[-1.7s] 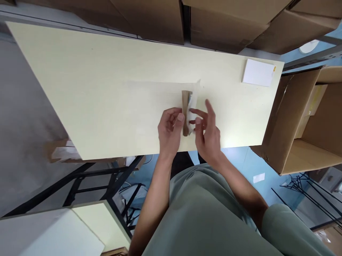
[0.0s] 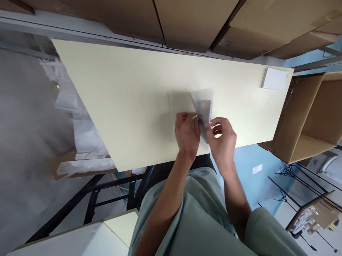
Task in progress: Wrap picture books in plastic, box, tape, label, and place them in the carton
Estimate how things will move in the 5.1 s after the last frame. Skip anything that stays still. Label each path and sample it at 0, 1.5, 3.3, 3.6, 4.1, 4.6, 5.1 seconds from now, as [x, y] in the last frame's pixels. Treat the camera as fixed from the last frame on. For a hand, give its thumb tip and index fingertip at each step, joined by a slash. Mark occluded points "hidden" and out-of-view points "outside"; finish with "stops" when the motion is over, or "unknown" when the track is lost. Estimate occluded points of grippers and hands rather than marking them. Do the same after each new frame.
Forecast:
picture book in translucent plastic wrap: [204, 118] [102, 89] [112, 87] stops
left hand: [193, 119]/[195, 115] [90, 90]/[82, 88] outside outside outside outside outside
right hand: [208, 124]/[209, 125] [120, 91]/[126, 89] outside outside outside outside outside

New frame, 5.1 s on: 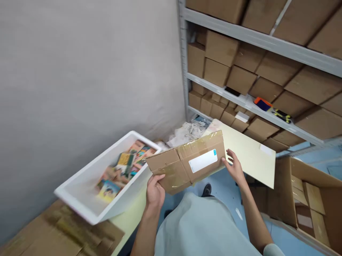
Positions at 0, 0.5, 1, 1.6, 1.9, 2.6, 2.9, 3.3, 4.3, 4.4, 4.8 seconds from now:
small cardboard box with white label: [188, 162] [236, 141] [239, 135] [242, 134] [244, 133] [244, 134] [247, 133] [243, 136] [241, 137] [241, 136] [242, 134]
left hand: [161, 175]/[161, 174] [221, 138]/[217, 136] [232, 132]/[230, 132] [230, 133]/[229, 134] [235, 133]/[234, 132] [238, 138]/[234, 130] [235, 135]/[236, 127] [234, 135]/[235, 136] [232, 134]/[232, 133] [231, 134]/[232, 133] [252, 109]/[253, 109]
right hand: [224, 157]/[226, 150] [252, 155]/[251, 155] [248, 145]/[245, 144] [254, 145]/[252, 145] [252, 141]/[250, 142] [247, 142]/[247, 140] [253, 142]/[257, 136] [251, 143]/[250, 144] [250, 142]/[248, 141] [250, 142]/[248, 141] [262, 104]/[260, 104]

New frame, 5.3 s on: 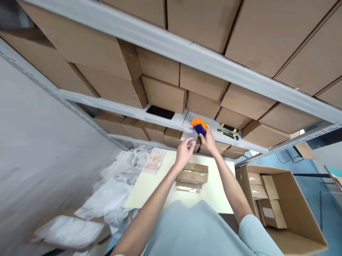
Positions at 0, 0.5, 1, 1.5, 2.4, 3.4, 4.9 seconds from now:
orange and blue tape dispenser: [200, 127] [190, 168] [192, 177] [195, 182] [198, 187] [194, 169] [204, 174]
left hand: [194, 143]/[195, 140] [184, 179]/[183, 176] [184, 182]/[184, 178] [191, 173]/[191, 171] [194, 180]/[193, 183] [176, 170]/[176, 173] [181, 173]/[179, 171]
right hand: [200, 134]/[202, 129] [187, 173]/[185, 172] [188, 182]/[186, 183] [192, 192]/[194, 188] [198, 199]/[201, 196] [195, 172]/[198, 174] [202, 177]/[206, 179]

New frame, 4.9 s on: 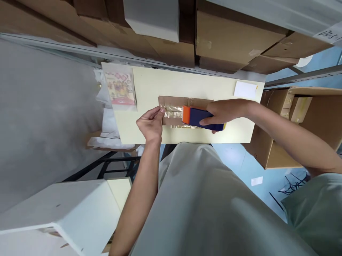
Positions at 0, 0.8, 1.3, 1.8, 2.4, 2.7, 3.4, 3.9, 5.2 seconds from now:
small cardboard box with white label: [183, 112] [187, 112] [189, 120] [174, 142] [174, 142] [178, 132] [188, 118] [185, 110] [177, 122]
orange and blue tape dispenser: [203, 118] [229, 117] [227, 123] outside hidden hidden hidden hidden hidden
right hand: [198, 128]/[206, 127] [229, 124]/[232, 125] [226, 131]/[229, 130] [201, 11]/outside unknown

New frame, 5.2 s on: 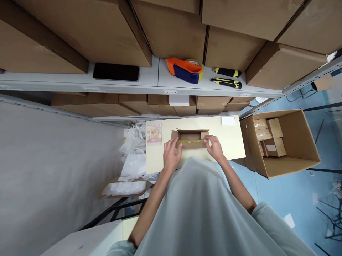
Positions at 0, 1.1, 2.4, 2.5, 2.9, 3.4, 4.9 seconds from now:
picture book in translucent plastic wrap: [154, 132] [154, 132] [149, 139] [146, 141] [165, 145] [195, 136] [193, 135]
left hand: [181, 145]/[178, 137] [184, 150]/[187, 150] unknown
right hand: [205, 140]/[202, 138] [209, 145]/[209, 135] [154, 141]/[153, 139] [151, 143]/[151, 142] [168, 152]/[171, 150] [211, 142]/[210, 139] [203, 142]/[203, 133]

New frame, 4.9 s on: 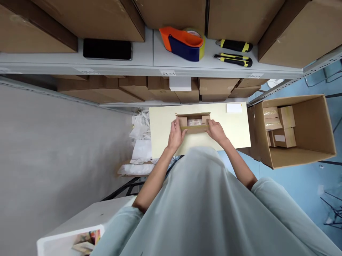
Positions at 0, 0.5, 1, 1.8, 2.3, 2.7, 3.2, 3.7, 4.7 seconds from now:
orange and blue tape dispenser: [182, 44] [182, 44] [182, 44] [175, 39] [183, 61] [181, 120] [175, 136] [189, 147] [199, 120]
left hand: [188, 129]/[181, 118] [183, 127]/[183, 123] [179, 124]/[181, 124] [171, 56]/[181, 53] [165, 93]/[169, 88] [171, 138]/[172, 135] [153, 132]/[156, 128] [166, 141]/[168, 143] [169, 127]/[169, 126]
right hand: [205, 130]/[206, 120] [210, 125]/[207, 120] [210, 121]/[207, 122] [183, 49]/[184, 39] [177, 73]/[181, 66] [168, 134]/[173, 126] [174, 149]/[180, 142] [189, 155]/[194, 152] [196, 126]/[202, 124]

